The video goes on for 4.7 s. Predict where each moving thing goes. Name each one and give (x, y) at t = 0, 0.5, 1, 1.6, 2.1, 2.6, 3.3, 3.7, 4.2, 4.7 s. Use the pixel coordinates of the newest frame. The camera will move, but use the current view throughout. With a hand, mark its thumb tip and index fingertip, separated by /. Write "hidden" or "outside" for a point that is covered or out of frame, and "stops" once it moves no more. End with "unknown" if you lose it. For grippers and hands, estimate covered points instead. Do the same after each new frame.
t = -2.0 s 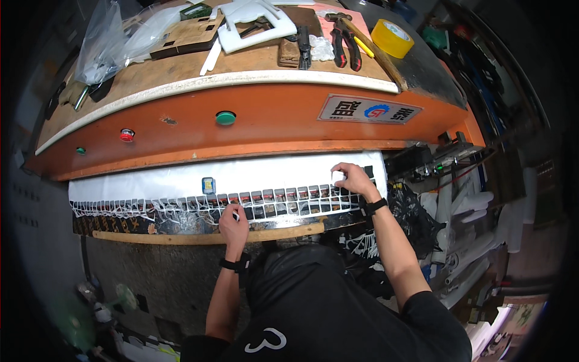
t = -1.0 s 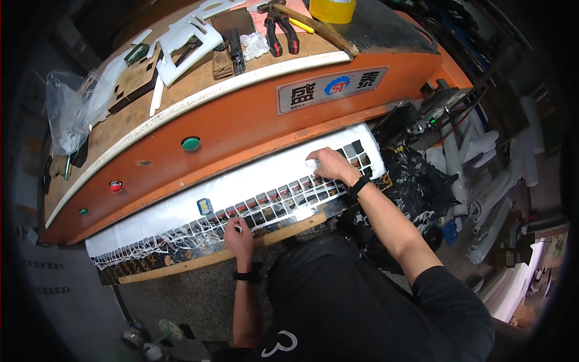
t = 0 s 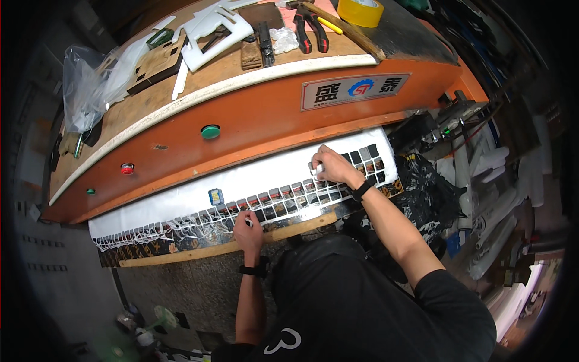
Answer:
stack of white fabric cutouts: (248, 223) (250, 221) (251, 221) (252, 221) (251, 221) (271, 209) (279, 210) (275, 219) (267, 222) (269, 220)
small white fabric cutout: (318, 169) (308, 170) (308, 171) (298, 177) (295, 177) (290, 185) (287, 211) hidden hidden hidden
left hand: (251, 212)/(250, 214) (253, 213)/(252, 214) (253, 212)/(252, 213) (253, 212)/(253, 213) (254, 212)/(253, 213) (264, 194)/(274, 190) (266, 194)/(283, 192) (267, 201)/(276, 202) (263, 207)/(268, 206) (263, 207)/(269, 205)
right hand: (321, 178)/(316, 165) (312, 182)/(305, 165) (313, 180)/(306, 165) (301, 186)/(298, 169) (299, 184)/(296, 169) (290, 197)/(288, 181) (287, 212)/(275, 197) (307, 176)/(306, 171) (298, 175)/(298, 168) (295, 178)/(296, 173)

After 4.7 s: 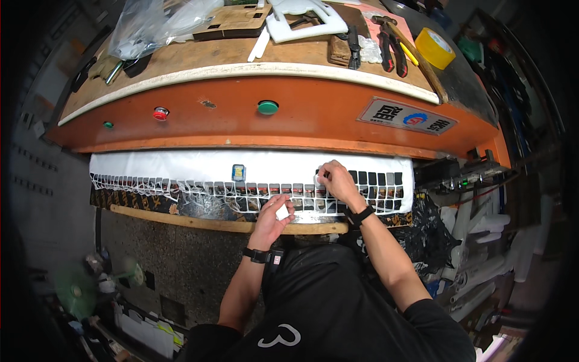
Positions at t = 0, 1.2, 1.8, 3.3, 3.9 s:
stack of white fabric cutouts: (282, 212) (288, 212) (235, 203) (223, 205) (225, 205)
small white fabric cutout: (322, 178) (290, 209) hidden hidden hidden
left hand: (281, 197)/(287, 198) (286, 196)/(295, 196) (238, 190)/(240, 195) (217, 190)/(221, 196) (218, 190)/(221, 195)
right hand: (320, 179)/(322, 175) (291, 206)/(299, 194) (313, 178)/(314, 170) (303, 179)/(303, 170) (291, 182)/(291, 170)

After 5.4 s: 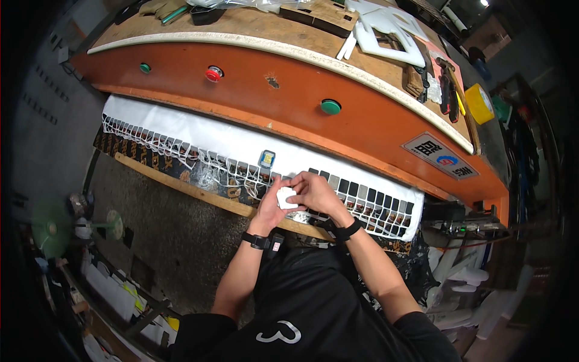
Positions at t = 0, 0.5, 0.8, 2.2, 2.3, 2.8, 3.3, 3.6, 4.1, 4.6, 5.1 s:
stack of white fabric cutouts: (287, 198) (262, 196) (246, 188) (250, 187) (249, 187) (250, 187) (250, 186) (250, 187) (250, 186) (263, 192) (236, 176)
small white fabric cutout: hidden hidden hidden (294, 169) (294, 168) (292, 166) (285, 166) (285, 165) (285, 169) (265, 189) hidden
left hand: (279, 176)/(297, 182) (257, 177)/(266, 184) (240, 173)/(248, 176) (245, 173)/(253, 174) (245, 173)/(253, 174) (246, 174)/(253, 174) (246, 173)/(254, 174) (246, 174)/(253, 175) (247, 172)/(254, 174) (253, 171)/(272, 173) (236, 157)/(237, 158)
right hand: (287, 204)/(290, 193) (303, 176)/(307, 169) (304, 178)/(308, 170) (292, 173)/(294, 164) (293, 173)/(295, 165) (291, 173)/(295, 168) (283, 171)/(284, 162) (282, 171)/(285, 158) (281, 177)/(286, 168) (266, 191)/(267, 174) (300, 202)/(307, 194)

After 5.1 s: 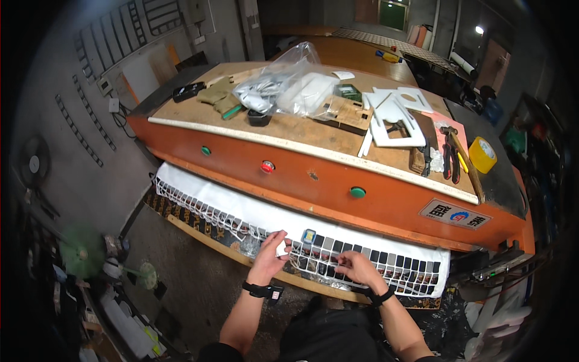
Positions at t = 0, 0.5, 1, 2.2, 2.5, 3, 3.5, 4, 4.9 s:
clear plastic bag: (276, 83) (276, 83) (263, 92) (255, 105) (255, 128) (235, 45) (276, 57) (277, 70) (277, 70)
left hand: (283, 233)/(283, 234) (347, 121)/(346, 117) (259, 103)/(256, 99) (266, 106)/(257, 103) (292, 118)/(279, 112) (278, 8)/(250, 1) (336, 6)/(323, 9) (313, 205)/(290, 206) (295, 243)/(299, 226)
right hand: (336, 270)/(343, 264) (349, 283)/(352, 277) (348, 284)/(353, 283) (349, 283)/(352, 280) (352, 283)/(356, 281) (354, 281)/(358, 280) (353, 282)/(357, 281) (358, 282)/(363, 287) (360, 281)/(365, 285)

